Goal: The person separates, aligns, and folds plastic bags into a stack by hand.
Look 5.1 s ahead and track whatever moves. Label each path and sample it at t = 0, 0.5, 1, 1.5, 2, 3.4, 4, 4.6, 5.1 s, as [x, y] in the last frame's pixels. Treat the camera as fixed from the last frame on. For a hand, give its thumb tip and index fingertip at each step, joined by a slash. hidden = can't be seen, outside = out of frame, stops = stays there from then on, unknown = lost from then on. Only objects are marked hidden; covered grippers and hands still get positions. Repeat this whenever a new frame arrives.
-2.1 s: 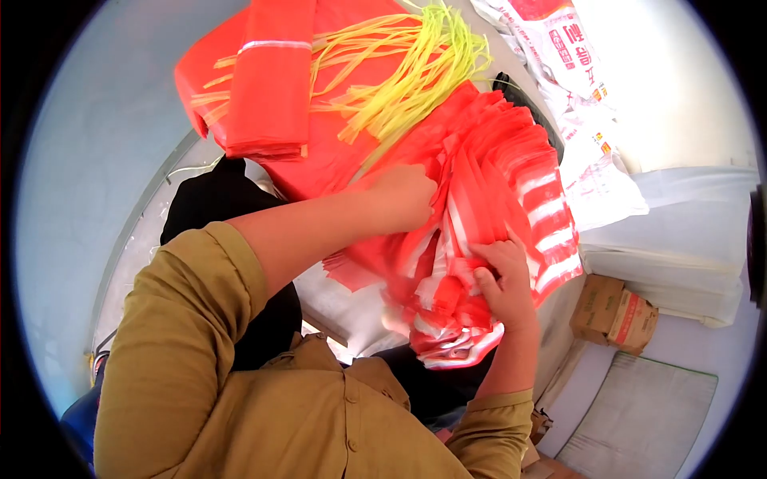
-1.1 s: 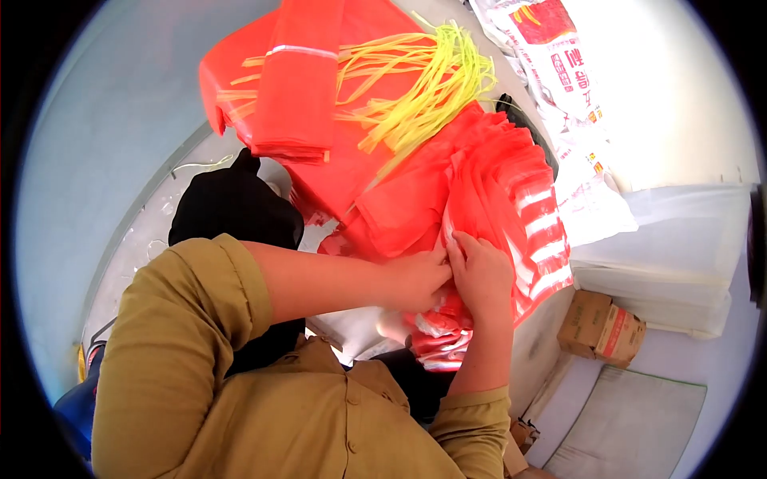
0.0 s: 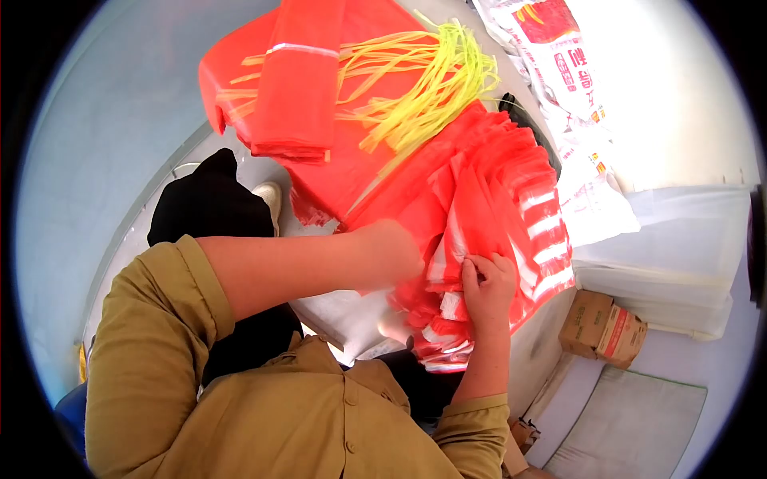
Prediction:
stack of red and white striped plastic bags: [477, 228] [479, 227] [484, 215] [480, 229] [482, 231] [469, 235] [483, 247] stops
left hand: [385, 270]/[384, 267] [423, 283]/[423, 275] [467, 279]/[464, 271] [385, 255]/[408, 240] [404, 234]/[407, 229] [355, 307]/[355, 295] [427, 226]/[425, 209] [458, 248]/[460, 203] [449, 246]/[413, 249]
right hand: [467, 262]/[470, 258] [457, 273]/[468, 258] [464, 273]/[471, 259] [512, 259]/[513, 249] [522, 258]/[516, 248] [443, 309]/[457, 278] [488, 312]/[507, 287] [518, 277]/[523, 252] [498, 323]/[491, 291]

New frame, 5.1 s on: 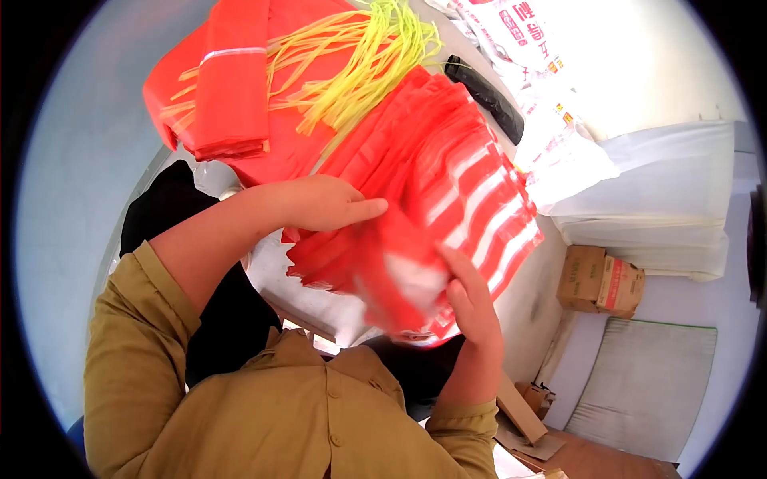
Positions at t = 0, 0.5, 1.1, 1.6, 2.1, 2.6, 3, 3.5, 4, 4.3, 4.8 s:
stack of red and white striped plastic bags: [422, 204] [424, 209] [439, 212] [430, 189] [451, 205] [439, 212] [438, 212] [472, 214] [470, 232] [491, 239] [513, 247]
left hand: [379, 207]/[352, 217] [379, 203]/[366, 172] [427, 202]/[428, 149] [412, 137]/[412, 98] [422, 155]/[455, 123] [427, 188]/[450, 153] [423, 183]/[447, 147] [433, 189]/[444, 146] [413, 179]/[450, 152] [445, 315]/[494, 290] [474, 315]/[520, 288]
right hand: [445, 279]/[436, 248] [414, 313]/[398, 285] [500, 258]/[517, 247] [489, 201]/[507, 194] [494, 234]/[516, 211] [447, 228]/[470, 195] [443, 225]/[465, 192] [487, 245]/[508, 225] [499, 278]/[501, 258] [484, 289]/[495, 264] [496, 308]/[499, 283]

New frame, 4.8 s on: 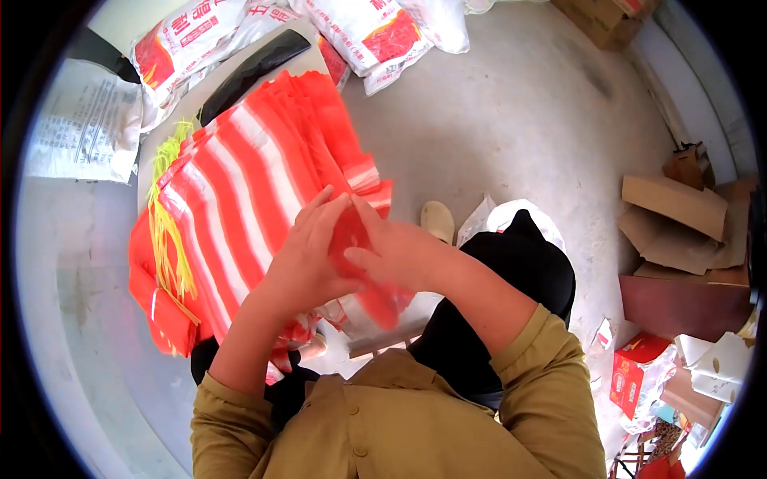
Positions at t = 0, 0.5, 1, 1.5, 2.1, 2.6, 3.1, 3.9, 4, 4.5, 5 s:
stack of red and white striped plastic bags: [266, 206] [270, 201] [271, 204] [274, 201] [279, 197] [280, 195] [285, 191] [283, 185] [283, 184] [284, 184] [295, 177]
left hand: [354, 279]/[350, 199] [368, 259]/[361, 233] [373, 290]/[367, 262] [376, 284]/[357, 259] [370, 288]/[345, 256] [364, 284]/[330, 264] [330, 268]/[300, 253] [329, 267]/[300, 253] [329, 267]/[301, 253] [324, 266]/[297, 250] [323, 244]/[300, 236]
right hand: [351, 254]/[361, 203] [385, 246]/[381, 245] [379, 254]/[376, 251] [393, 252]/[383, 248] [362, 285]/[378, 287] [363, 222]/[352, 207] [345, 240]/[332, 224] [338, 243]/[332, 221] [331, 238]/[325, 208] [317, 277]/[310, 248] [301, 259]/[303, 233]

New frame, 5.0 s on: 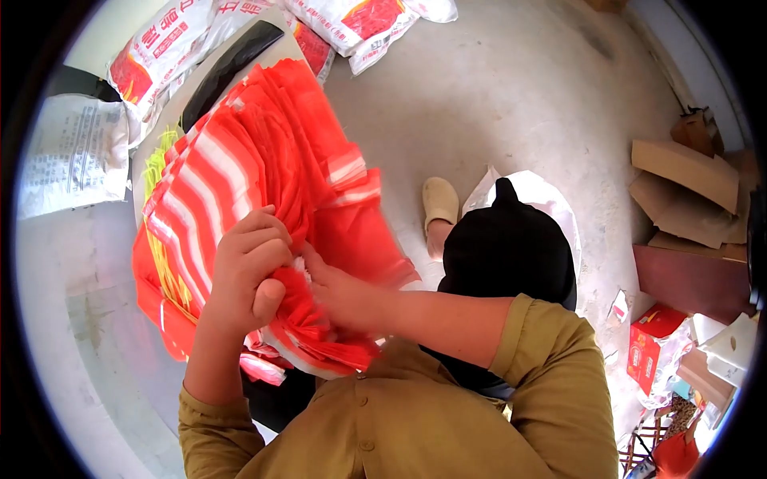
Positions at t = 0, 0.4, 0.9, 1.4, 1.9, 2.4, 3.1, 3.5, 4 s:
stack of red and white striped plastic bags: [266, 199] [272, 201] [258, 216] stops
left hand: [297, 284]/[280, 263] [330, 281]/[332, 247] [368, 334]/[371, 320] [301, 240]/[306, 224] [263, 244]/[284, 217] [267, 245]/[290, 217] [264, 247]/[296, 219] [258, 250]/[292, 222] [252, 250]/[288, 222]
right hand: [287, 282]/[289, 248] [261, 287]/[256, 260] [234, 254]/[254, 224] [241, 287]/[247, 275] [300, 168]/[316, 131] [305, 168]/[320, 130] [302, 171]/[312, 131] [300, 152]/[313, 126] [311, 182]/[314, 136]

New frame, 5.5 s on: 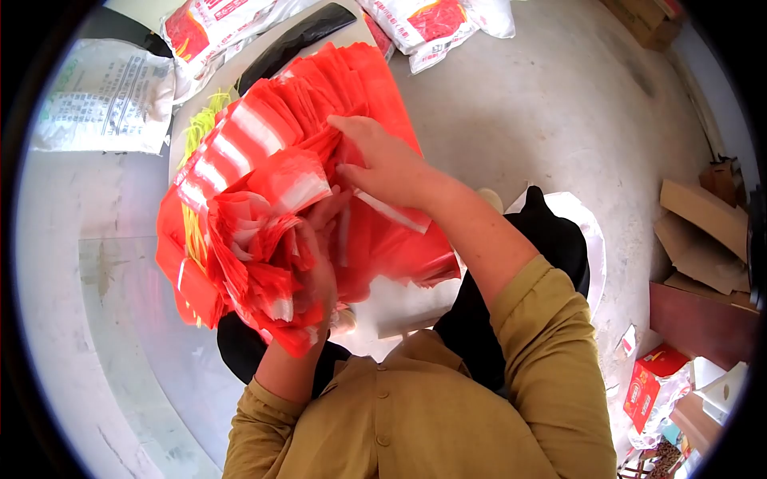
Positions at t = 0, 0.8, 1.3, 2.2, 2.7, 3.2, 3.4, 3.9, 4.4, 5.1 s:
left hand: [293, 213]/[334, 189] [292, 215]/[333, 189] [289, 212]/[332, 188] [291, 213]/[339, 201] [313, 219]/[315, 210] [294, 198]/[327, 160] [274, 213]/[324, 161] [268, 207]/[325, 159] [265, 201]/[325, 157] [271, 200]/[330, 158]
right hand: [343, 168]/[335, 119] [361, 175]/[373, 131] [358, 180]/[358, 135] [376, 203]/[367, 148] [347, 182]/[328, 176] [399, 122]/[382, 127] [394, 171]/[389, 163] [374, 176]/[375, 142] [377, 185]/[374, 131] [372, 197]/[376, 138]

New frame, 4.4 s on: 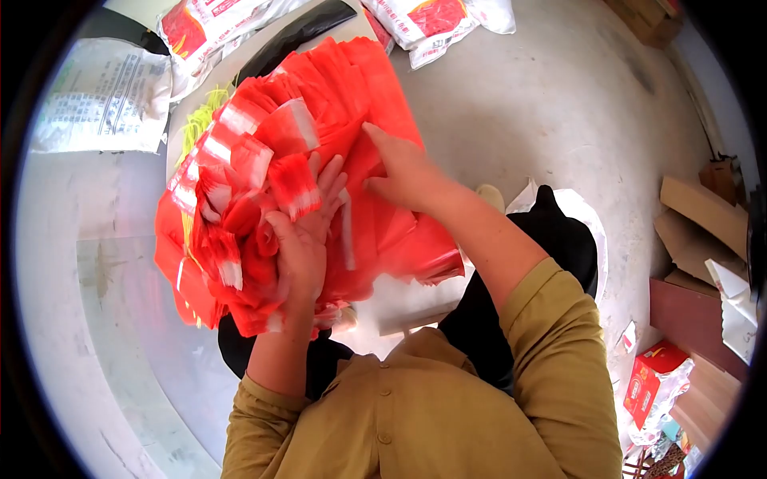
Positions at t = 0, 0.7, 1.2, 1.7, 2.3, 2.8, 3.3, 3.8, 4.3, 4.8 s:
left hand: [257, 204]/[318, 156] [263, 202]/[324, 156] [265, 202]/[324, 159] [264, 199]/[325, 159] [270, 199]/[329, 159] [270, 195]/[331, 161] [265, 195]/[325, 160] stops
right hand: [372, 182]/[369, 128] [367, 195]/[371, 134] [422, 188]/[417, 148] [394, 208]/[395, 159] [380, 243]/[377, 232] [399, 317]/[396, 310] [376, 231]/[369, 210] [367, 254]/[355, 247] [381, 224]/[372, 210] [357, 216]/[348, 206]

